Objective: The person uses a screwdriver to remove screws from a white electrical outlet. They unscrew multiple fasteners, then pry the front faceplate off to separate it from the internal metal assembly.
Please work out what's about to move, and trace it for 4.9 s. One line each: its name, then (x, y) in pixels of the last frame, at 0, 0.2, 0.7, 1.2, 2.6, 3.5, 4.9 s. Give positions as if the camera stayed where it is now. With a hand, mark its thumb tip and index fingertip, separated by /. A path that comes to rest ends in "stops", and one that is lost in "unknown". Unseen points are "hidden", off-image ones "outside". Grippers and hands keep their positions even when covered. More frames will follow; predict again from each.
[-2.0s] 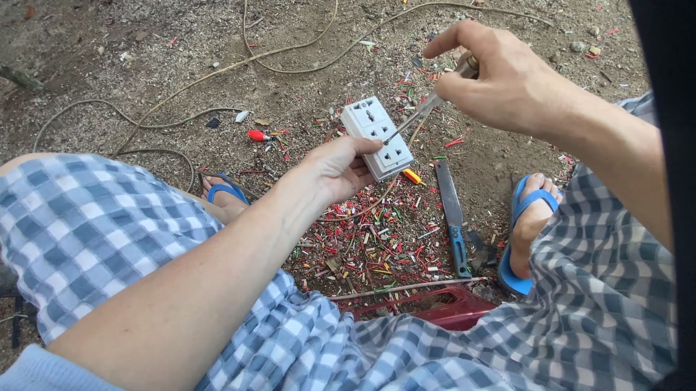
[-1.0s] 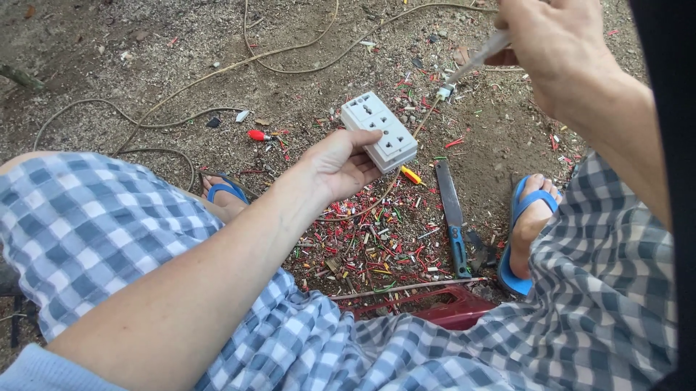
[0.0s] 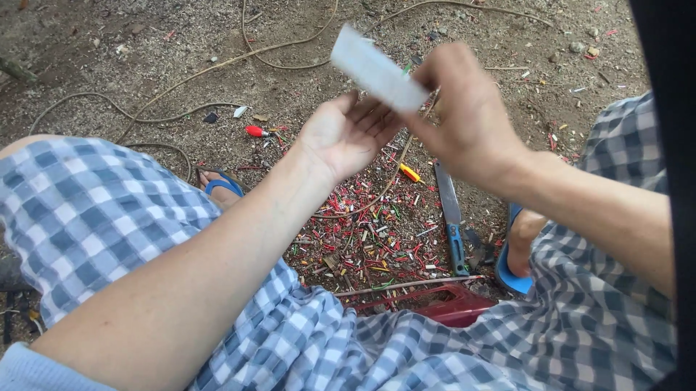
white outlet faceplate cover: (377, 74) (367, 92) (386, 69) (390, 86) (420, 74) (396, 105) (372, 109)
outlet base with metal contact assembly: hidden (371, 73) (405, 112) (407, 79) hidden (412, 97) (423, 83)
clear-handled screwdriver: (474, 136) (469, 139) (457, 146) (460, 162) (462, 182) (456, 200) (465, 180)
small metal screw: hidden hidden (358, 138) (364, 136) (370, 111) hidden hidden
left hand: (363, 91)/(381, 90) (368, 96)/(381, 86) (371, 108)/(372, 104) (379, 79)/(375, 91) (364, 50)/(377, 76) (420, 81)/(406, 100) (366, 102)/(379, 92)
right hand: (403, 117)/(419, 92) (398, 123)/(413, 97) (419, 86)/(420, 88) (412, 106)/(428, 101) (449, 85)/(461, 117) (422, 115)/(427, 131) (443, 83)/(423, 105)

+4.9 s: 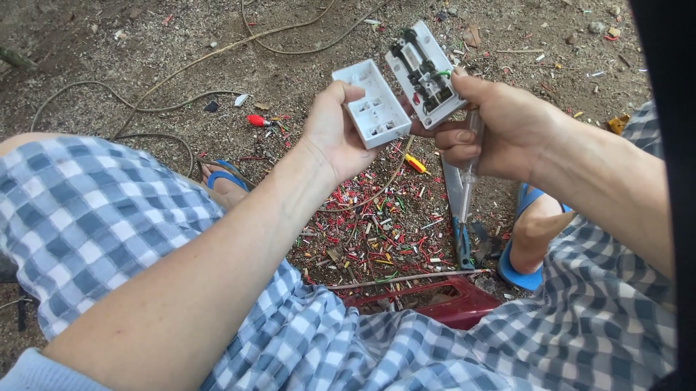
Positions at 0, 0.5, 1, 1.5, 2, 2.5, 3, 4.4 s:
white outlet faceplate cover: (371, 103) (353, 103) (317, 92) (304, 85) (323, 81) (347, 90) (380, 73) (416, 45)
outlet base with metal contact assembly: (425, 75) (438, 84) (423, 110) (417, 188) (418, 201) (405, 196) stops
clear-handled screwdriver: (469, 179) (468, 176) (455, 182) (448, 230) (444, 235) (445, 219) hidden (487, 147)
left hand: (364, 96)/(379, 84) (359, 104)/(355, 97) (326, 96)/(321, 85) (310, 85)/(305, 76) (329, 81)/(324, 71) (355, 97)/(354, 83) (387, 81)/(385, 70) (402, 72)/(408, 65)
right hand: (447, 75)/(425, 99) (456, 83)/(423, 102) (437, 110)/(411, 130) (416, 183)/(419, 193) (419, 194)/(419, 203) (416, 180)/(420, 186) (406, 101)/(410, 58) (457, 38)/(453, 53)

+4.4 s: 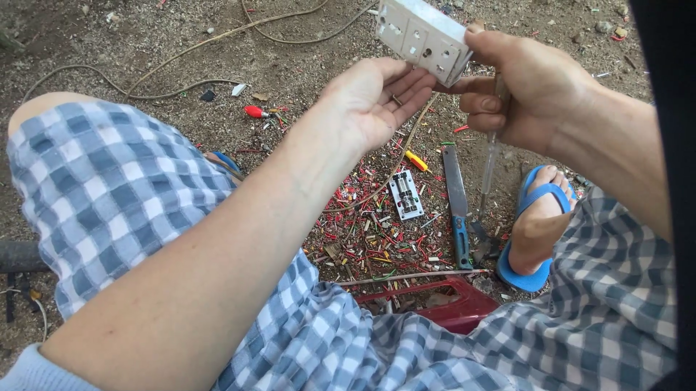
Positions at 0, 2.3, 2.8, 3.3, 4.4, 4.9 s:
white outlet faceplate cover: (422, 39) (463, 97) (466, 107) (468, 118) (471, 122) (454, 125)
clear-handled screwdriver: (492, 150) (510, 184) (523, 191) (527, 198) (533, 203) (517, 202)
left hand: (406, 68)/(412, 60) (136, 346)/(165, 338) unknown
right hand: (466, 33)/(460, 49) (494, 97)/(485, 108) (492, 102)/(487, 118) (495, 115)/(492, 128) (499, 118)/(494, 132) (484, 121)/(476, 132)

